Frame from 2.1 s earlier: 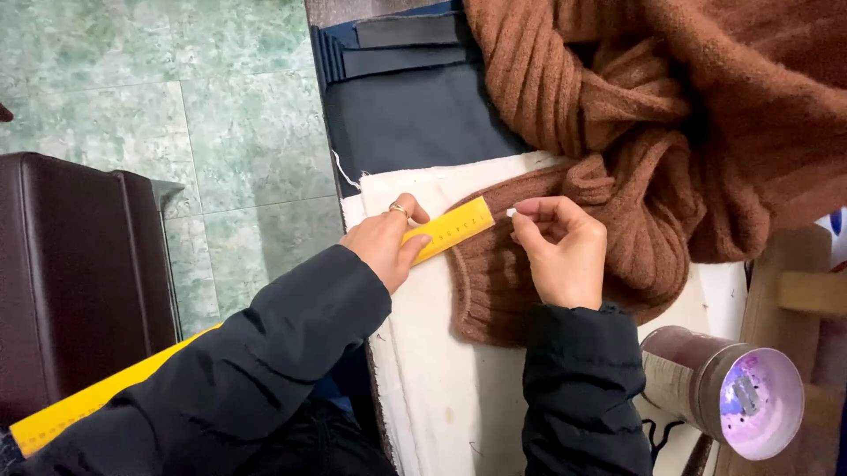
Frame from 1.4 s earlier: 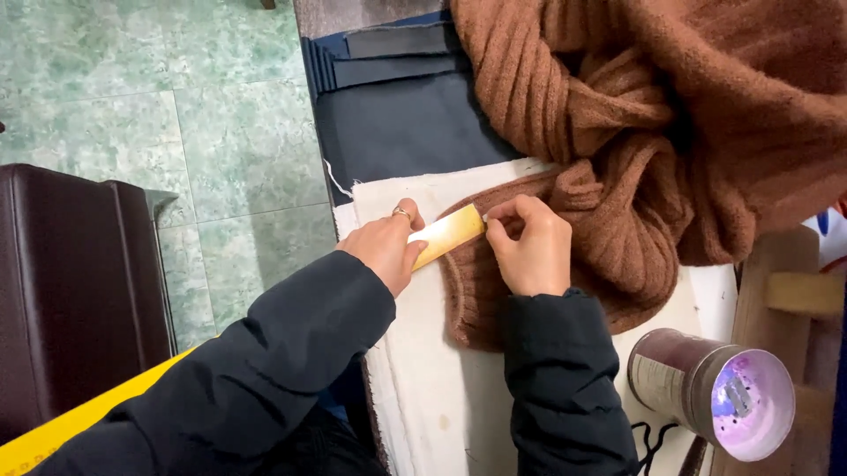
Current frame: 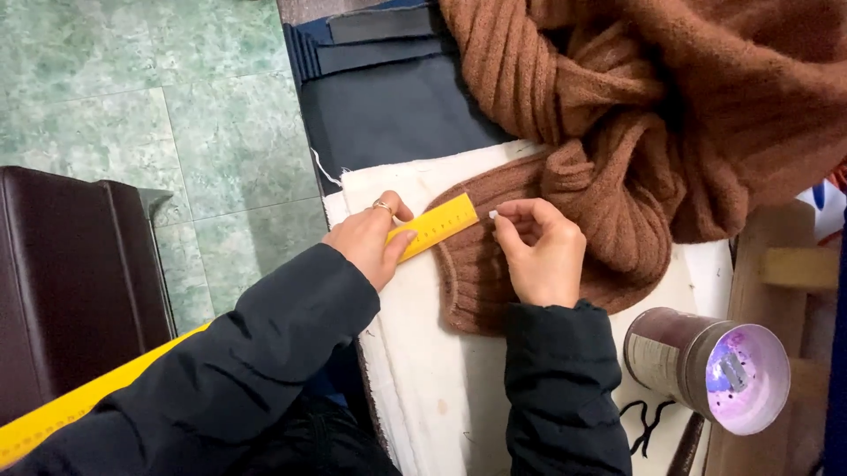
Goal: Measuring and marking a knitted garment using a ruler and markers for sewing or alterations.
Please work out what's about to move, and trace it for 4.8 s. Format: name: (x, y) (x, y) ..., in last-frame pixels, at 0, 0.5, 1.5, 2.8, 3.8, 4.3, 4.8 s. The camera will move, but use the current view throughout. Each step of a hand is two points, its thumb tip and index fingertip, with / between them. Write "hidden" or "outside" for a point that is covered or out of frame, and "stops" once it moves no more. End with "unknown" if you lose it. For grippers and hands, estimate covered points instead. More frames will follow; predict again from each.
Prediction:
long yellow ruler: (434, 226) (433, 225) (439, 222) (449, 159) (468, 154) (466, 161) (475, 157)
small white tailor's chalk: (494, 214) (485, 212) (476, 208) (480, 200) (487, 209) (490, 213) (473, 217)
left hand: (408, 238)/(402, 223) (410, 236)/(405, 221) (415, 235)/(407, 222) (451, 198)/(450, 155) (454, 202)/(461, 153) (456, 198)/(463, 156) (463, 218)/(469, 156)
right hand: (501, 220)/(502, 210) (493, 216)/(492, 211) (488, 210)/(481, 206) (488, 209)/(488, 202) (478, 210)/(475, 205) (496, 220)/(496, 208) (484, 222)/(481, 218)

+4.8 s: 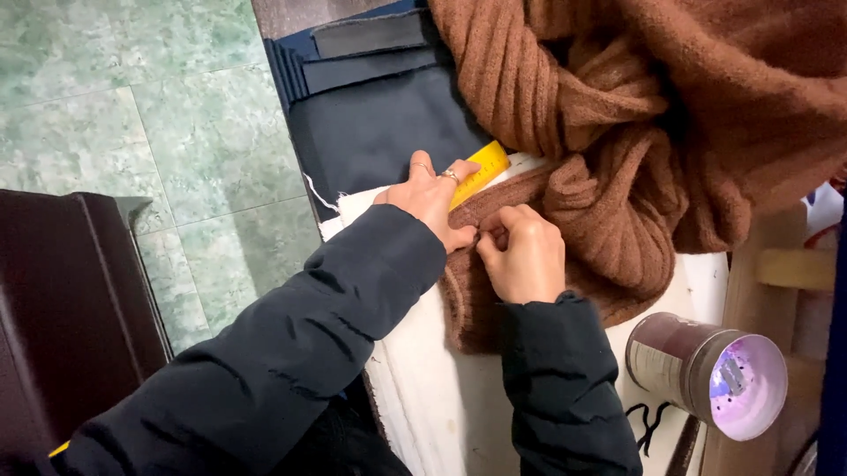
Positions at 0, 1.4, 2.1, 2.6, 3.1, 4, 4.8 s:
long yellow ruler: (478, 173) (451, 264) (457, 261) (453, 260) (437, 252) (500, 190) (499, 194)
small white tailor's chalk: (478, 233) (506, 257) (492, 254) (512, 268) (541, 280) (500, 257) (526, 266)
left hand: (468, 236)/(472, 171) (422, 275)/(443, 247) (425, 277)/(447, 254) (420, 270)/(439, 242) (418, 266)/(435, 221) (490, 258)/(499, 187) (487, 246)/(498, 184)
right hand: (489, 238)/(486, 234) (513, 261)/(516, 254) (502, 258)/(499, 256) (522, 269)/(520, 263) (550, 283)/(549, 273) (509, 266)/(511, 257) (529, 272)/(531, 262)

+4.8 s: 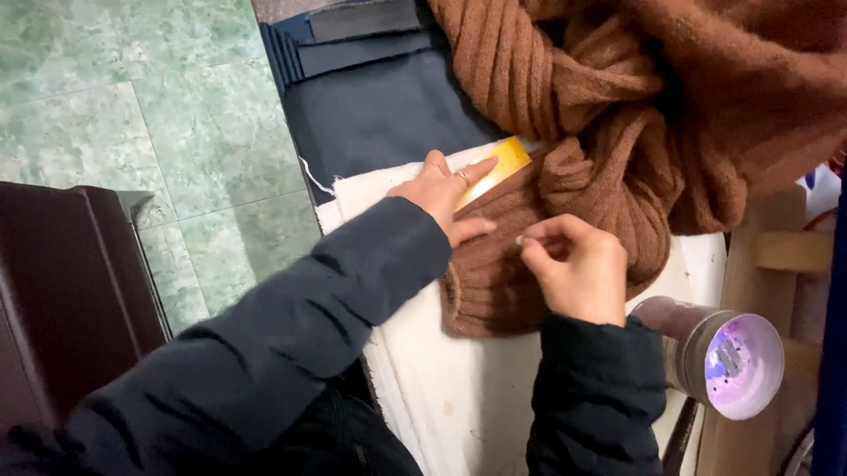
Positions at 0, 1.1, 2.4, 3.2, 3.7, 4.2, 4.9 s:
long yellow ruler: (494, 169) (449, 257) (460, 254) (513, 189) (512, 186) (415, 209) (457, 283)
small white tailor's chalk: (520, 241) (523, 258) (509, 269) (501, 255) (529, 282) (557, 309) (550, 296)
left hand: (482, 222)/(492, 160) (429, 270)/(423, 247) (431, 264)/(423, 244) (495, 247)/(516, 183) (487, 249)/(513, 175) (405, 233)/(396, 203) (435, 292)/(435, 266)
right hand: (523, 247)/(526, 236) (526, 263)/(529, 255) (517, 273)/(517, 268) (508, 259)/(508, 253) (508, 264)/(511, 258) (561, 315)/(565, 306) (551, 301)/(556, 290)

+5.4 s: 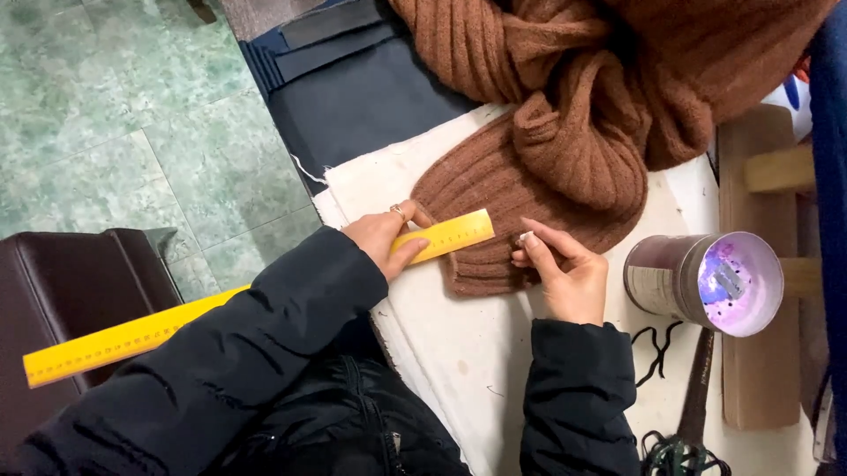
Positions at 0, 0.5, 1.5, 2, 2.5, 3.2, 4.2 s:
long yellow ruler: (443, 237) (448, 236) (455, 232) (455, 234) (455, 233) (453, 232) (500, 170)
small white tailor's chalk: (524, 237) (505, 228) (494, 225) (495, 233) (493, 223) (500, 229) (498, 218)
left hand: (424, 246)/(423, 226) (426, 245)/(424, 226) (431, 243)/(426, 225) (429, 241)/(425, 225) (430, 241)/(424, 227) (426, 241)/(422, 226) (480, 207)/(496, 181)
right hand: (528, 237)/(528, 222) (508, 230)/(514, 230) (493, 230)/(502, 238) (497, 232)/(504, 239) (502, 224)/(503, 232) (510, 232)/(510, 236) (504, 221)/(507, 224)

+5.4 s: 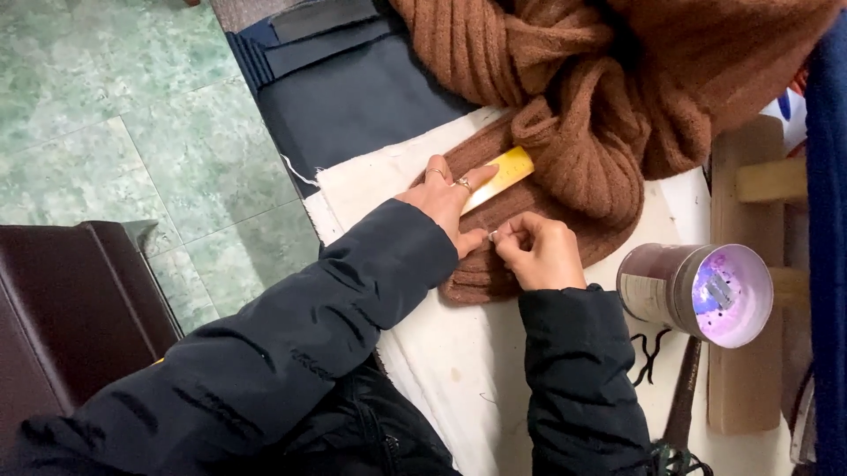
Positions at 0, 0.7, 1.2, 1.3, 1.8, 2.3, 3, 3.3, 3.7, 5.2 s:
long yellow ruler: (498, 176) (490, 173) (447, 262) (445, 260) (449, 259) (454, 259) (460, 257) (460, 256) (461, 256) (448, 276)
small white tailor's chalk: (492, 235) (534, 243) (520, 267) (518, 267) (516, 266) (506, 261) (495, 247) (495, 245) (497, 254) (537, 282)
left hand: (478, 235)/(494, 172) (476, 205)/(483, 158) (422, 265)/(440, 243) (420, 264)/(437, 243) (423, 264)/(439, 244) (425, 265)/(441, 245) (433, 269)/(442, 246) (433, 268)/(442, 247) (432, 266)/(440, 245) (423, 285)/(442, 256)
right hand: (504, 239)/(501, 240) (544, 248)/(537, 245) (526, 271)/(528, 270) (524, 271)/(528, 270) (522, 271)/(523, 271) (518, 264)/(513, 266) (503, 247)/(504, 255) (504, 246)/(504, 255) (505, 255)/(507, 259) (546, 285)/(546, 285)

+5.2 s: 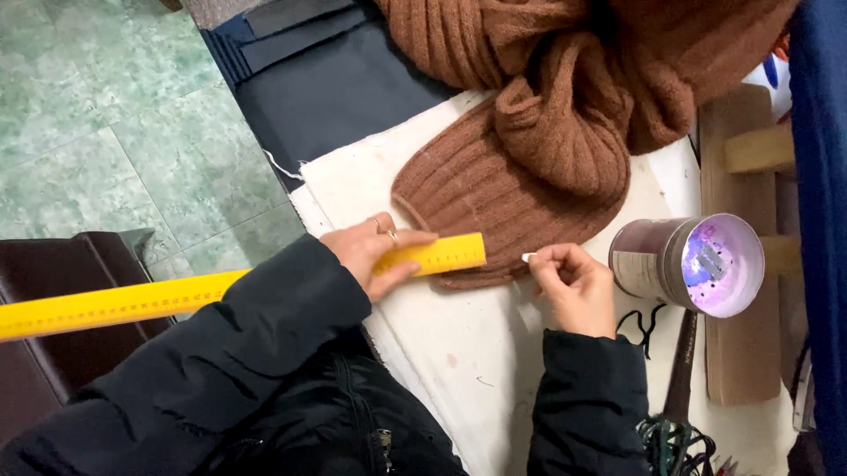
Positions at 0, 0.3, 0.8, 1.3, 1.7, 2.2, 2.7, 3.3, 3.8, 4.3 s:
small white tailor's chalk: (527, 257) (515, 254) (511, 256) (493, 252) (485, 244) (484, 234) (490, 248) (492, 234) (488, 257) (487, 262)
right hand: (536, 259)/(535, 259) (523, 256)/(524, 257) (517, 258)/(517, 260) (504, 256)/(499, 256) (489, 246)/(493, 254) (493, 235)/(494, 244) (497, 243)/(497, 248) (499, 236)/(498, 241) (499, 256)/(499, 265) (499, 257)/(498, 265)

